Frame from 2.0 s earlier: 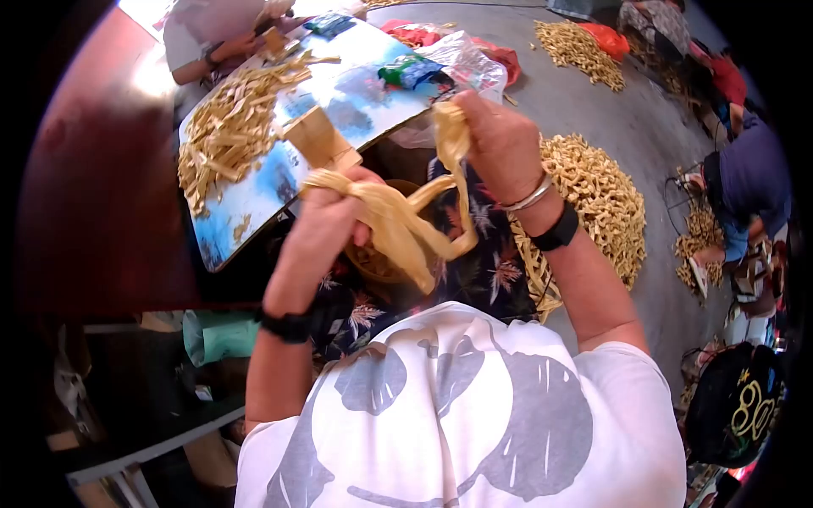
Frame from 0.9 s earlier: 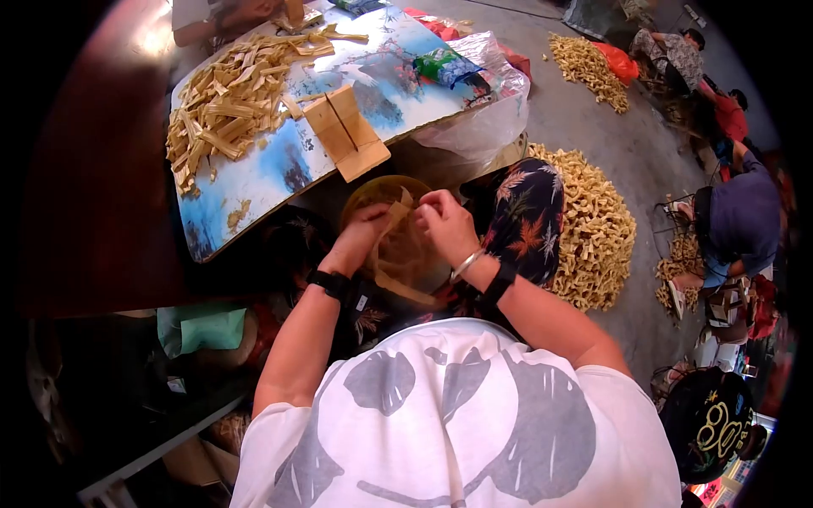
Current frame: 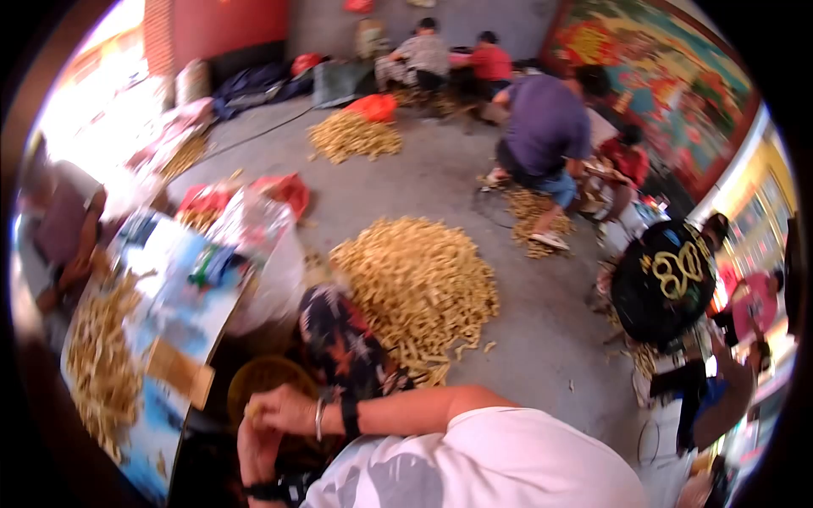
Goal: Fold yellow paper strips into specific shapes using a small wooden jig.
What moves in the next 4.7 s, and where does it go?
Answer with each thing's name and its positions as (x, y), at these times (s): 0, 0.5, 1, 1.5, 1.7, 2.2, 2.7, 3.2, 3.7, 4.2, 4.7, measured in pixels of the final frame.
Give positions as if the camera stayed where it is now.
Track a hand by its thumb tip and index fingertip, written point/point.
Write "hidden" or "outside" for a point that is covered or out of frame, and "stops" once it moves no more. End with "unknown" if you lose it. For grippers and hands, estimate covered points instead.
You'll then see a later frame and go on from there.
long yellow strip: (255, 411) (273, 420) (265, 422) (265, 417) (257, 423) (234, 428) (246, 425) (249, 435) (235, 430) (163, 369) (153, 392)
left hand: (249, 405)/(262, 399) (266, 429)/(264, 424) (263, 424)/(259, 420) (260, 417)/(266, 413) (251, 428)/(252, 427) (244, 429)/(238, 417) (257, 436)/(264, 433) (249, 445)/(262, 452) (234, 440)/(248, 448) (160, 380)/(163, 382) (160, 382)/(156, 377)
right hand: (256, 417)/(255, 416) (265, 403)/(265, 404) (260, 416)/(266, 424) (264, 411)/(259, 419) (259, 418)/(260, 426) (251, 427)/(253, 424) (233, 415)/(243, 415) (242, 423)/(242, 421) (225, 414)/(233, 415) (165, 344)/(173, 343) (179, 353)/(181, 350)

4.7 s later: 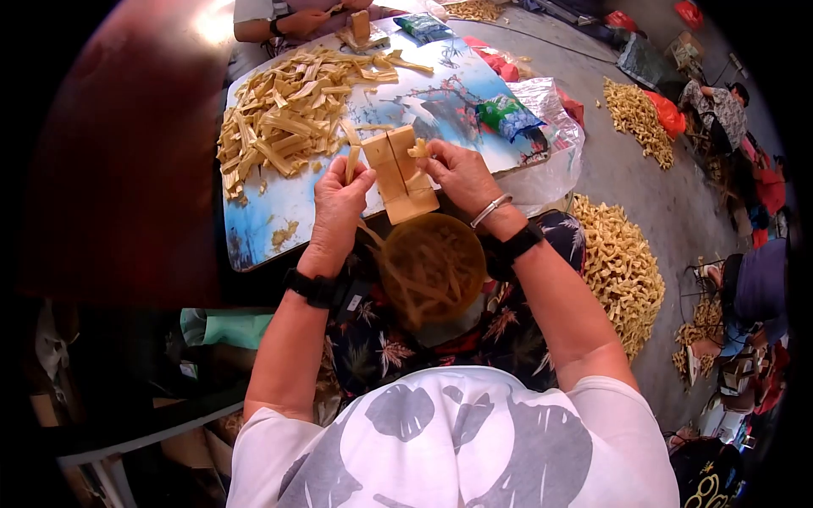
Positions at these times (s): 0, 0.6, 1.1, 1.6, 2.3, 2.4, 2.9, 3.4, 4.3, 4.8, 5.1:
long yellow strip: (353, 171) (380, 157) (379, 154) (332, 216) (400, 220) (395, 228) (432, 282) (447, 307) (448, 288) (441, 284) (439, 286)
knotted yellow strip piece: (418, 151) (404, 160) (403, 161) (429, 155) (459, 176) (481, 190) hidden hidden hidden hidden hidden
left hand: (373, 169)/(371, 162) (395, 159)/(396, 164) (396, 152)/(394, 156) (308, 144)/(314, 137) (391, 224)/(399, 209) (391, 233)/(395, 217) (434, 288)/(432, 278) (433, 289)/(452, 302) (434, 285)/(446, 265) (428, 286)/(430, 278) (427, 287)/(428, 286)
right hand: (422, 162)/(424, 160) (411, 160)/(416, 160) (407, 163)/(408, 162) (432, 154)/(415, 154) (457, 180)/(456, 175) (481, 193)/(479, 186) (430, 284)/(426, 270) (456, 294)/(446, 293) (451, 277)/(449, 276) (455, 270)/(438, 280) (448, 277)/(449, 279)

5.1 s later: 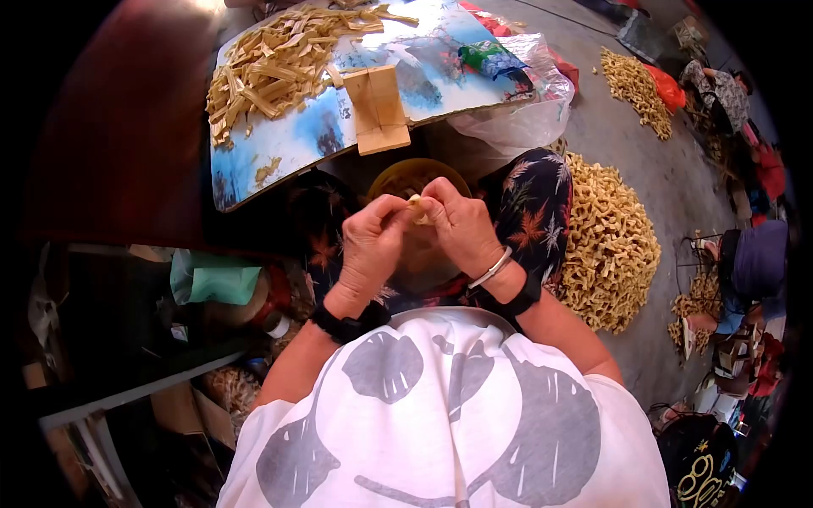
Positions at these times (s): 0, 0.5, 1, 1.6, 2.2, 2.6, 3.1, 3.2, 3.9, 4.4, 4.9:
long yellow strip: (418, 208) (399, 186) (426, 198) (389, 125) (369, 96) (378, 108) (360, 100) (350, 100) (389, 184) (401, 216) (394, 232)
knotted yellow strip piece: hidden hidden hidden hidden hidden hidden (399, 85) (405, 85) (417, 222) (430, 194) (430, 215)
left hand: (406, 210)/(407, 210) (399, 200)/(402, 187) (412, 217)/(416, 219) (375, 137)/(373, 143) (362, 102)/(358, 101) (366, 112)/(362, 111) (360, 101)/(356, 104) (361, 100)/(360, 104) (413, 181)/(414, 186) (430, 216)/(428, 213) (414, 233)/(416, 233)
right hand: (426, 196)/(429, 201) (414, 209)/(420, 200) (409, 207)/(412, 203) (410, 107)/(408, 109) (391, 93)/(399, 89) (399, 97)/(409, 89) (404, 94)/(406, 87) (407, 94)/(410, 89) (417, 204)/(417, 212) (429, 206)/(430, 215) (428, 223)/(430, 231)

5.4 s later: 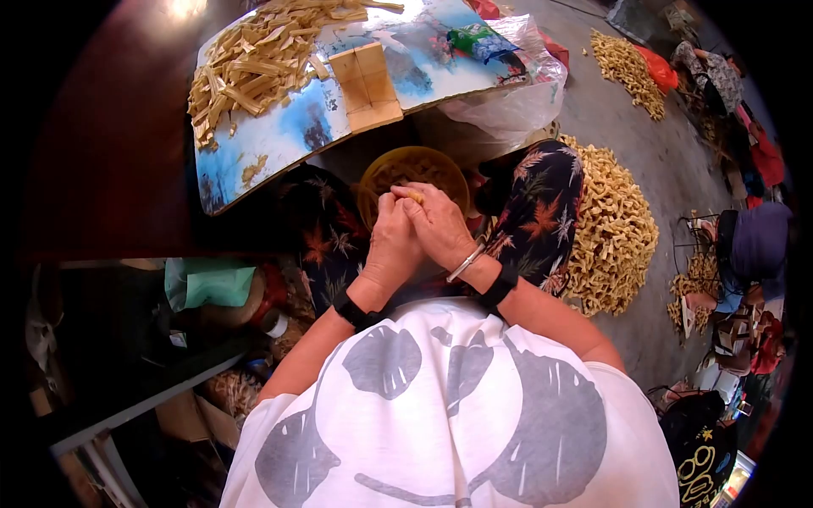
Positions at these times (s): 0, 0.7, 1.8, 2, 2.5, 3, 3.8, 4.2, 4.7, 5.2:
long yellow strip: (414, 199) (427, 229) (418, 211) (406, 210) (395, 189) (424, 205) (402, 230) (403, 176) (362, 70) (340, 82)
left hand: (419, 218)/(416, 198) (413, 228)/(419, 213) (412, 210)/(415, 211) (386, 207)/(390, 212) (398, 202)/(406, 193) (406, 210)/(406, 205) (388, 187)/(398, 187) (395, 183)/(400, 195) (345, 78)/(342, 81) (339, 86)/(336, 86)
right hand: (402, 205)/(401, 192) (433, 208)/(431, 203) (423, 202)/(421, 206) (425, 206)/(428, 206) (416, 209)/(424, 199) (406, 217)/(406, 211) (410, 197)/(406, 214) (405, 153)/(414, 162) (387, 55)/(394, 61) (392, 69)/(393, 69)

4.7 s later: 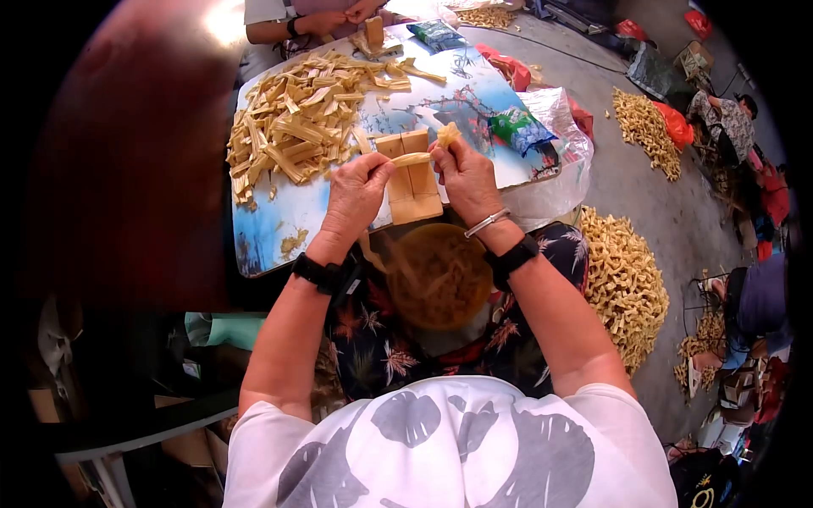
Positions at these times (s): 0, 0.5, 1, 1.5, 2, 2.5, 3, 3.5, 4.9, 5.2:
long yellow strip: (408, 160) (383, 165) (365, 228) (456, 292) (445, 331) (447, 324) (437, 321) (435, 312) (445, 319) (441, 314)
knotted yellow strip piece: hidden (430, 155) (487, 228) hidden hidden hidden hidden hidden hidden hidden
left hand: (391, 167)/(387, 168) (383, 170)/(379, 168) (363, 235)/(374, 242) (430, 304)/(432, 303) (444, 313)/(453, 313) (435, 325)/(440, 314) (431, 311)/(431, 299) (415, 302)/(416, 296) (437, 323)/(439, 333) (430, 317)/(434, 330)
right hand: (433, 148)/(438, 153) (435, 159)/(436, 158) (482, 237)/(483, 240) (450, 292)/(445, 285) (456, 334)/(453, 331) (450, 305)/(453, 302) (449, 310)/(433, 316) (453, 320)/(456, 322) (449, 309)/(452, 306) (448, 293)/(453, 301)

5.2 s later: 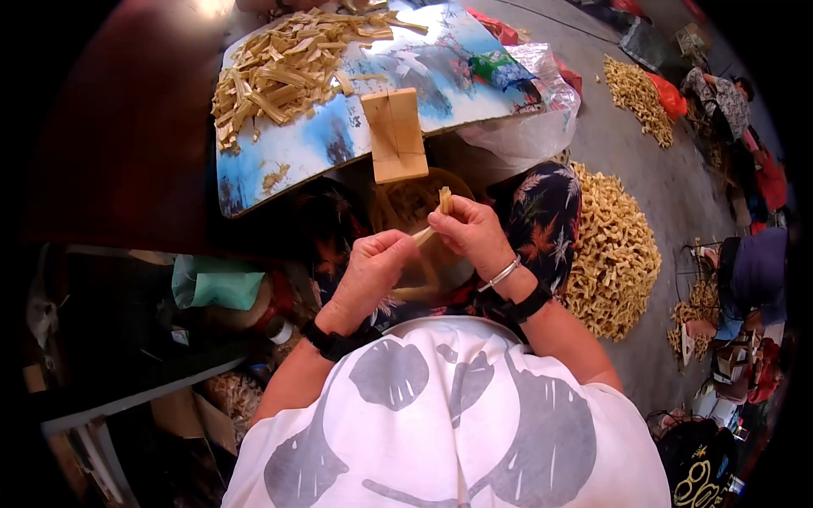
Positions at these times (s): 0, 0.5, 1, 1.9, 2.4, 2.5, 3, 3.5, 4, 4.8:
long yellow strip: (423, 235) (389, 114) (365, 123) (423, 206) (442, 238) (438, 231) (443, 253) (428, 241) (425, 229) (430, 235)
left hand: (412, 237)/(417, 252) (370, 118)/(367, 120) (371, 126)/(365, 130) (423, 214)/(430, 211) (436, 230)/(450, 237) (440, 241)/(447, 240) (433, 247)/(445, 231) (419, 243)/(427, 230) (414, 231)/(412, 234) (428, 239)/(437, 234)
right hand: (430, 213)/(436, 223) (416, 103)/(422, 105) (431, 111)/(428, 116) (441, 207)/(449, 186) (424, 278)/(426, 268) (435, 273)/(438, 265) (447, 221)/(443, 235) (439, 233)/(424, 239) (435, 228)/(432, 230) (429, 213)/(421, 226)

